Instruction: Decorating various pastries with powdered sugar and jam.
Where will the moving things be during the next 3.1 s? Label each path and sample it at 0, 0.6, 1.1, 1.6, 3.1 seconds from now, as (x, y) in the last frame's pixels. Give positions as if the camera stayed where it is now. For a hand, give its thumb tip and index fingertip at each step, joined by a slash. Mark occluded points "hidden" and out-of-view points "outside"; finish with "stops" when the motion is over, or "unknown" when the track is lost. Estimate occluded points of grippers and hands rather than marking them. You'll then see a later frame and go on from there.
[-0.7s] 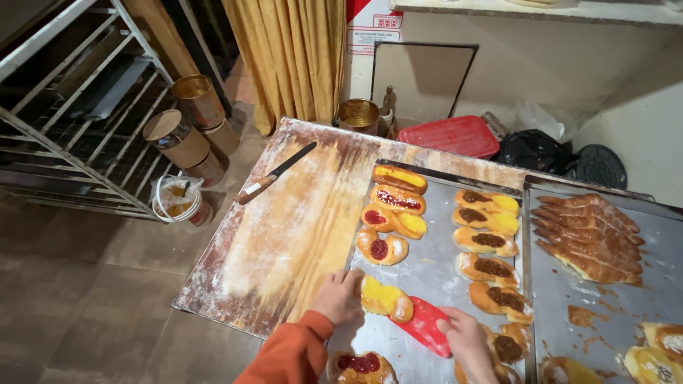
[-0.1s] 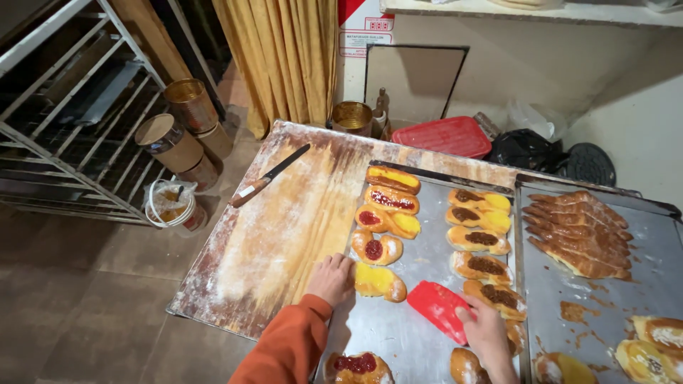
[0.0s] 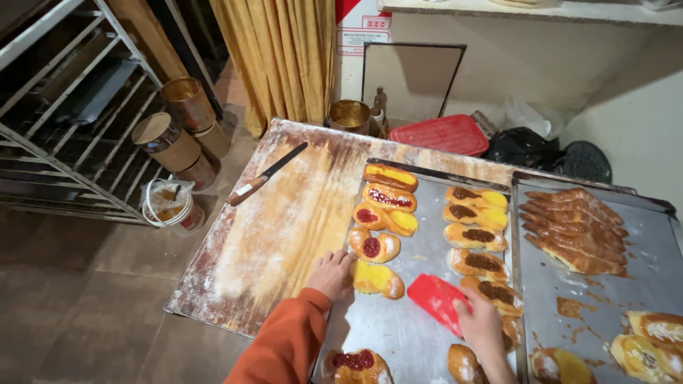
red plastic scraper: (439, 302) (454, 342) outside (419, 383) (442, 320)
yellow custard pastry: (375, 279) (379, 325) stops
red jam pastry: (355, 367) (355, 367) (348, 370) (351, 348) (370, 279)
left hand: (349, 285)/(353, 256) (344, 351)/(344, 305) outside/(328, 347) (330, 366)/(327, 328) (350, 292)/(344, 257)
right hand: (455, 300)/(460, 286) (472, 349)/(472, 331) outside/(423, 380) (442, 382)/(437, 366) (460, 318)/(461, 303)

